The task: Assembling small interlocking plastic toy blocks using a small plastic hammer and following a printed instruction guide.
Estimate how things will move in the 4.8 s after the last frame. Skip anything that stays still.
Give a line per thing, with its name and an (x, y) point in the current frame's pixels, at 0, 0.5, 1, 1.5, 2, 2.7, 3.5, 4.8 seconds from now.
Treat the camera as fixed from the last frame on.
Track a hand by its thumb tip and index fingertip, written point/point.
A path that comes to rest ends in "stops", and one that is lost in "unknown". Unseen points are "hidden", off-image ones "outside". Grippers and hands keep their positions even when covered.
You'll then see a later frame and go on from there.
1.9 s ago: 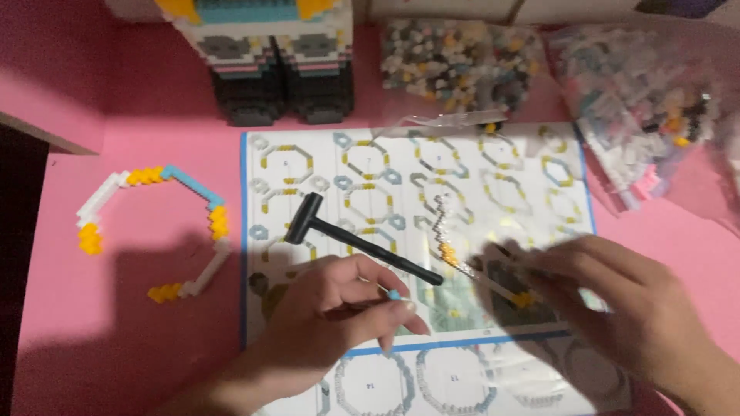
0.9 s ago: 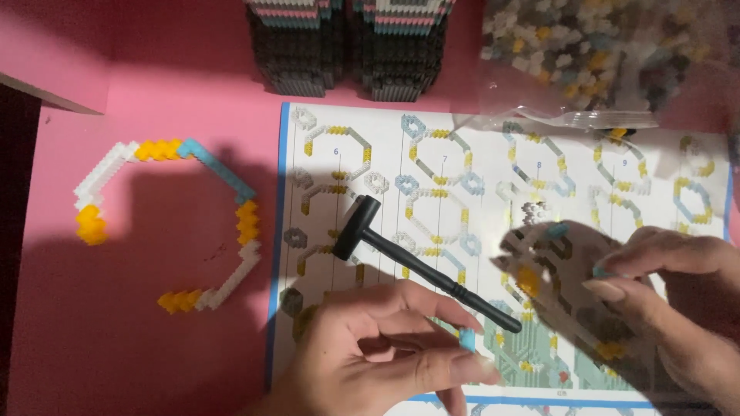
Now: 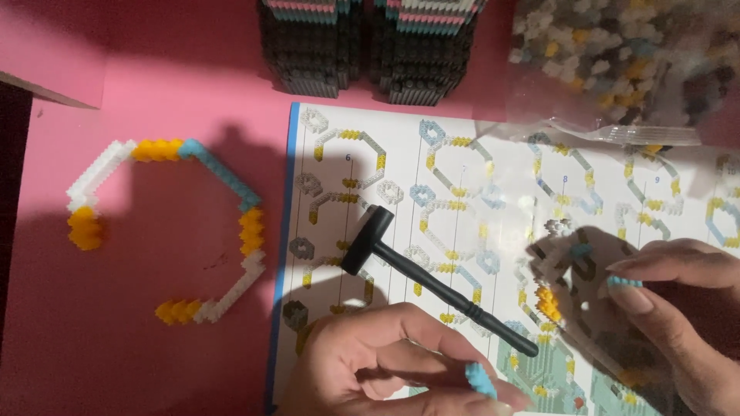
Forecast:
small light blue block: (480, 379) (484, 387) (489, 395) hidden hidden hidden hidden hidden
small light blue block: (624, 282) (622, 283) (615, 295) (604, 295) (574, 329) (500, 411) (498, 396) (495, 403)
small light blue block: (580, 250) (580, 250) (580, 250) (580, 250) (580, 250) (580, 250) (606, 367) (519, 410)
left hand: (472, 412)/(476, 373) outside (489, 401)/(514, 382) (497, 397)/outside outside/(512, 412) outside/(500, 396) (481, 408)/(493, 377) outside/(489, 405)
right hand: (620, 285)/(623, 273) (639, 281)/(628, 274) (622, 303)/(611, 290) (628, 319)/(607, 295) outside (621, 291)/(622, 243) (625, 371)/(611, 375) outside/(524, 406)

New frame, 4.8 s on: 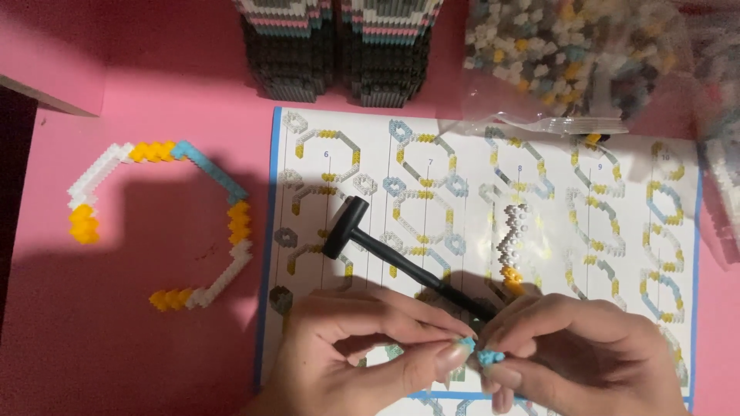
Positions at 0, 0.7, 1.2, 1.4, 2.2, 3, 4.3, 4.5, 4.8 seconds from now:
small light blue block: (466, 344) (455, 320) (465, 339) (465, 343) (469, 347) (470, 349) (467, 350) (465, 349) (469, 355)
small light blue block: (490, 358) (481, 359) (472, 358) (470, 359) (471, 363) (472, 363) (470, 363) (468, 362) (474, 357)
left hand: (463, 356)/(461, 347) (438, 328)/(423, 294) (451, 339)/(439, 334) (454, 346)/(437, 335) (458, 349)/(439, 342) (459, 353)/(440, 346) (456, 347)/(438, 352) (453, 346)/(433, 353) (458, 349)/(439, 358)
right hand: (492, 374)/(495, 355) (494, 367)/(496, 358) (484, 373)/(479, 358) (483, 378)/(477, 362) (484, 384)/(483, 363) (483, 380)/(484, 363) (481, 379)/(482, 361) (480, 376)/(478, 360) (484, 373)/(481, 355)

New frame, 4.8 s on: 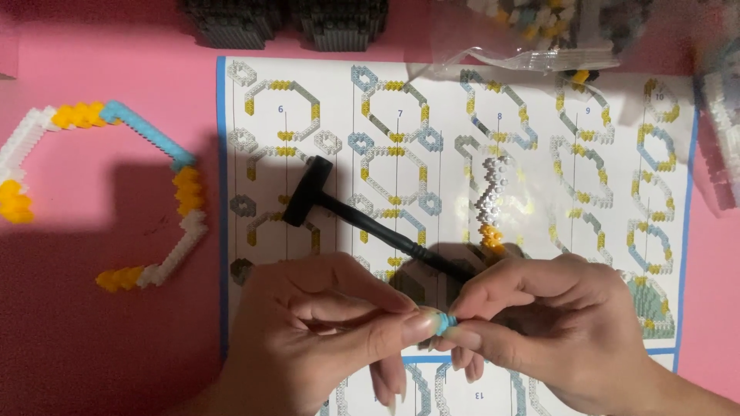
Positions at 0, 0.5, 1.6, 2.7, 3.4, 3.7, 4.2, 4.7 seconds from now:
small light blue block: (442, 321) (440, 312) (438, 313) (441, 315) (437, 319) (432, 313) (430, 310) (435, 321)
left hand: (429, 316)/(410, 326) (426, 313)/(412, 309) (426, 313)/(412, 312) (428, 315)/(413, 315) (420, 316)/(440, 294) (437, 338)/(443, 301) (430, 336)/(437, 295) (426, 341)/(440, 304)
right hand: (459, 339)/(456, 321) (464, 337)/(459, 318) (464, 341)/(461, 316) (465, 340)/(460, 319) (461, 336)/(458, 320) (464, 335)/(464, 321) (463, 333)/(458, 321) (467, 339)/(465, 335)

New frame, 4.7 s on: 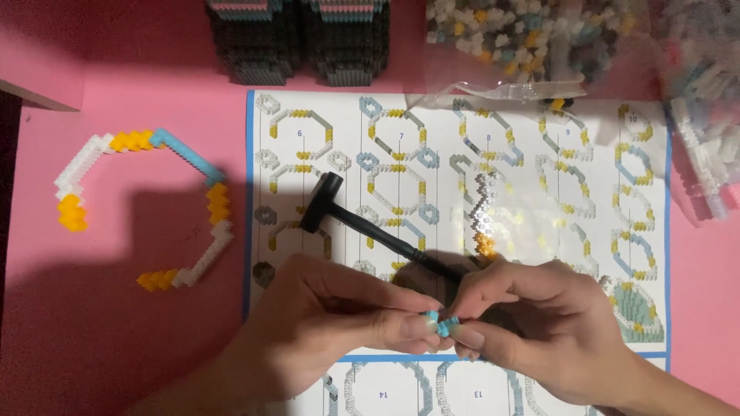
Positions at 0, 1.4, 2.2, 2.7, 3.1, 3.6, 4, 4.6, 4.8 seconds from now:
small light blue block: (432, 317) (437, 326) (425, 297) (424, 299) (425, 300) (424, 297) stops
small light blue block: (447, 327) (472, 355) (459, 294) (445, 295) (438, 290) (436, 293) stops
left hand: (424, 333)/(437, 303) (422, 332)/(437, 310) (419, 321)/(429, 281) (412, 315)/(417, 258) (418, 316)/(415, 256) (414, 305)/(415, 256) (414, 309)/(413, 261) (415, 309)/(417, 269) (414, 310)/(415, 270)
right hand: (460, 331)/(459, 328) (478, 364)/(480, 372) (476, 298)/(471, 299) (465, 301)/(450, 297) (460, 294)/(444, 299) (455, 298)/(441, 298) (453, 297)/(439, 299) stops

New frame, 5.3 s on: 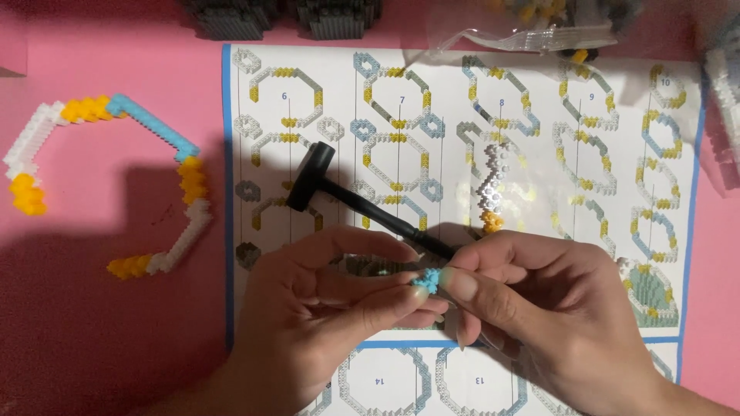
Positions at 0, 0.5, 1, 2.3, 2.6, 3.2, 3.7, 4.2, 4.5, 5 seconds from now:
small black plastic hammer: (368, 209) (368, 209) (368, 209) (503, 200) (498, 198) (476, 208) (455, 157) (391, 207) (376, 213) (367, 209)
small light blue block: (422, 282) (430, 286) (436, 303) (402, 240) (399, 238) (396, 239) (399, 240) (417, 276) (418, 286) (434, 292)
small light blue block: (432, 277) (443, 281) (449, 307) (410, 239) (406, 236) (406, 238) (406, 239) (428, 278) (431, 288) (440, 296)
left hand: (413, 297)/(413, 260) (427, 320)/(419, 267) (432, 305)/(427, 290) (377, 238)/(357, 263) (378, 254)/(346, 272) (364, 268)/(340, 286) (402, 256)/(357, 263) (424, 287)/(398, 279) (430, 294)/(405, 286) (412, 309)/(417, 280)
right hand: (456, 282)/(443, 287) (465, 285)/(454, 296) (482, 257)/(492, 248) (611, 163)/(647, 263) (609, 163)/(619, 254) (591, 165)/(617, 255) (559, 184)/(574, 230) (460, 242)/(469, 221) (435, 253)/(447, 231) (437, 300)/(446, 309)

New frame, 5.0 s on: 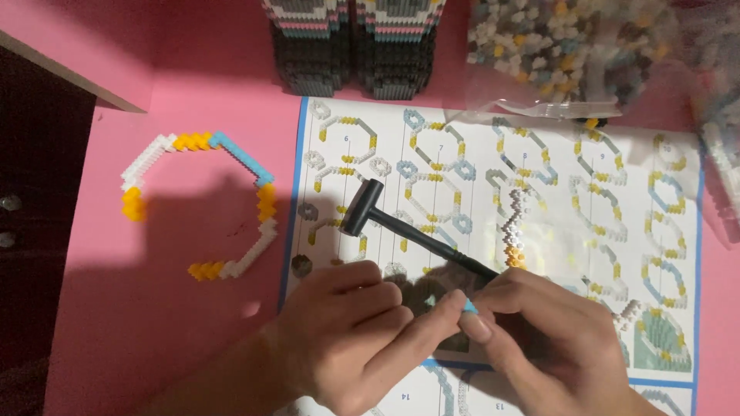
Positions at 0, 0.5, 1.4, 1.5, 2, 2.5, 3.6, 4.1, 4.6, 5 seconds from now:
small light blue block: (444, 317) (441, 315) (447, 271) (447, 274) (450, 296) (455, 286) (455, 314) (455, 308) stops
small light blue block: (468, 306) (511, 282) (506, 290) (504, 295) (490, 308) (505, 293) (482, 306) (479, 301) (478, 299) (484, 305)
small light blue block: (473, 310) (499, 277) (490, 289) (488, 297) (478, 307) (490, 301) (468, 316) (465, 310) (467, 305) (475, 311)
left hand: (452, 316)/(458, 291) (445, 317)/(424, 301) (436, 276)/(461, 267) (440, 279)/(466, 275) (449, 309)/(470, 298) (439, 286)/(463, 292) (446, 310)/(454, 326) (446, 307)/(451, 324) (449, 311)/(456, 322) (445, 303)/(446, 326)
right hand: (469, 315)/(475, 326) (506, 285)/(514, 290) (505, 297)/(508, 299) (507, 302)/(502, 308) (476, 322)/(482, 315) (504, 303)/(487, 312) (483, 318)/(471, 328) (478, 315)/(470, 323) (475, 313)/(472, 318) (470, 350)/(482, 302)

